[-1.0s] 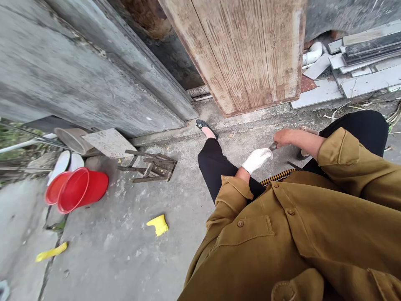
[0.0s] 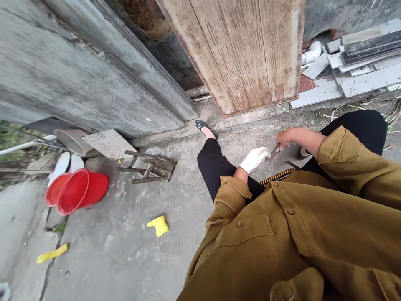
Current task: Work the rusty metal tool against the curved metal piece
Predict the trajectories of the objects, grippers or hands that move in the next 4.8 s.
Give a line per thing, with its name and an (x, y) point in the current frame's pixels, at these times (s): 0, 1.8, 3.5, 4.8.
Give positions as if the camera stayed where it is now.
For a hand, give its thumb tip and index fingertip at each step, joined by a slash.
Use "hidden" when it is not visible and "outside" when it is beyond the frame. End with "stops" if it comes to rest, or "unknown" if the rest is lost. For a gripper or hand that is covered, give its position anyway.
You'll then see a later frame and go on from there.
rusty metal tool: (275, 151) (266, 132) (263, 148) (259, 130)
right hand: (282, 151)/(283, 149) (270, 137)/(272, 135) (271, 149)/(273, 149) (265, 135)/(267, 136)

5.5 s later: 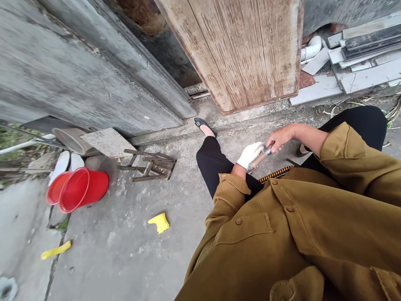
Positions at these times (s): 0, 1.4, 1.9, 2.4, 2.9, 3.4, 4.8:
rusty metal tool: (263, 155) (262, 129) (272, 158) (258, 127) (273, 158) (260, 140) (265, 143)
left hand: (262, 148)/(261, 146) (271, 148)/(273, 153) (268, 150)/(270, 153) unknown
right hand: (275, 154)/(275, 152) (265, 133)/(268, 133) (280, 159)/(282, 155) (264, 133)/(266, 134) (280, 155)/(281, 154) (266, 142)/(269, 143) (271, 146)/(272, 143)

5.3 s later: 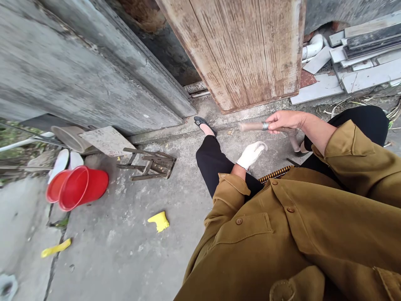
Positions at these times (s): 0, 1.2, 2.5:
rusty metal tool: (261, 126) (259, 120) (263, 135)
right hand: (267, 133)/(269, 135) (263, 126)/(265, 128) (268, 139)/(270, 137)

